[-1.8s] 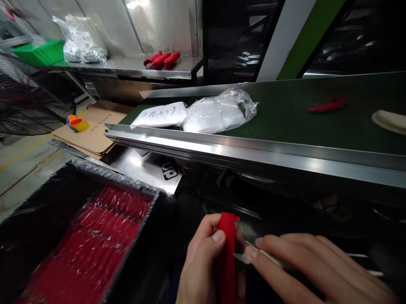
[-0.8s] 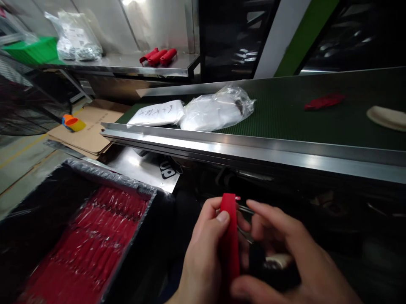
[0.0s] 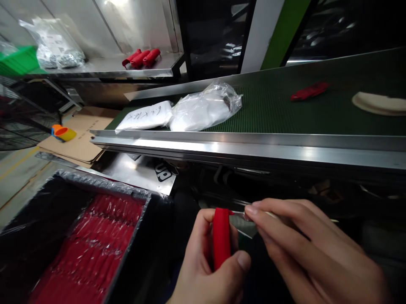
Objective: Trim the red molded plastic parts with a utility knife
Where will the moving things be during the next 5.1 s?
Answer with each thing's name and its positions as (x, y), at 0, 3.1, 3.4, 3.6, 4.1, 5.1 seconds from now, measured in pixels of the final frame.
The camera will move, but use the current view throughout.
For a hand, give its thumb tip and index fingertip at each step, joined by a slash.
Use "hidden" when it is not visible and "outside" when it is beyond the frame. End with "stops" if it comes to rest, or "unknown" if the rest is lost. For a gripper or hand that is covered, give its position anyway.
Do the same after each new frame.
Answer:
red molded plastic part: (221, 247) (238, 253) (234, 251) (238, 226) (280, 96) (263, 118)
red molded plastic part: (310, 92) (310, 92) (310, 92) (310, 92) (310, 92) (305, 162)
utility knife with cream handle: (270, 216) (275, 223) (308, 192) (332, 201) (392, 80) outside
left hand: (255, 249)/(230, 234) (239, 264)/(253, 254) (231, 248)/(248, 240) (245, 215)/(261, 208) (293, 103)/(294, 87) (224, 215)/(218, 183)
right hand: (274, 235)/(246, 214) (283, 245)/(264, 230) (305, 208)/(308, 185) (306, 196)/(307, 171) (377, 79)/(361, 82) (324, 195)/(332, 178)

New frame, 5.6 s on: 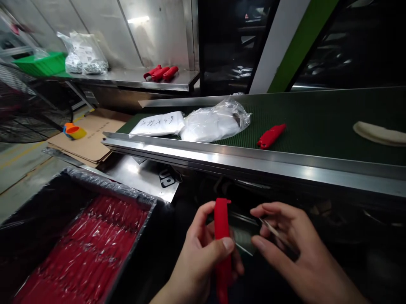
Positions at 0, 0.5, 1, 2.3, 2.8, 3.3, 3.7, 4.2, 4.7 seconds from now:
red molded plastic part: (223, 247) (226, 251) (226, 258) (222, 256) (216, 234) (216, 223) (230, 246) (230, 245) (233, 248)
utility knife with cream handle: (273, 230) (260, 224) (257, 224) (259, 239) (262, 246) (266, 254) (283, 193) (282, 223) (284, 215)
left hand: (232, 236)/(223, 206) (237, 241)/(230, 221) (220, 226)/(231, 226) (217, 215)/(227, 215) (213, 198)/(221, 198) (212, 189)/(220, 187) (257, 241)/(229, 223) (260, 244)/(230, 223) (261, 266)/(247, 242)
right hand: (259, 238)/(260, 215) (269, 232)/(245, 216) (267, 234)/(243, 218) (265, 252)/(239, 237) unknown

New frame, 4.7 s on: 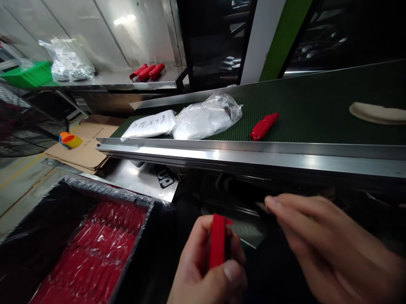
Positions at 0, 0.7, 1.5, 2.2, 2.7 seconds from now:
red molded plastic part: (218, 249) (226, 253) (232, 283) (224, 292) (220, 293)
utility knife with cream handle: (271, 209) (268, 224) (279, 229) (307, 264) (298, 250)
left hand: (243, 268)/(233, 242) (247, 275)/(247, 253) (225, 261)/(262, 280) (223, 267)/(255, 289) (225, 255)/(261, 277)
right hand: (285, 228)/(265, 206) (275, 237)/(248, 218) (282, 247)/(253, 239) (268, 247)/(250, 229) (260, 223)/(265, 247)

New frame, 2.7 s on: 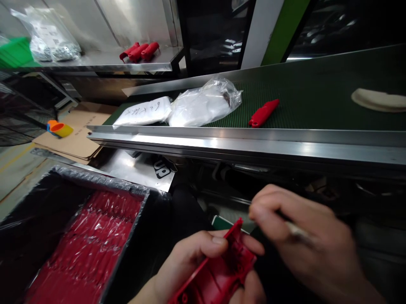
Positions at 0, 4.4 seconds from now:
red molded plastic part: (214, 272) (153, 199)
utility knife with cream handle: (294, 231) (298, 115)
left hand: (220, 237)/(255, 257) (165, 187)/(164, 187)
right hand: (257, 205)/(260, 229) (192, 118)/(194, 123)

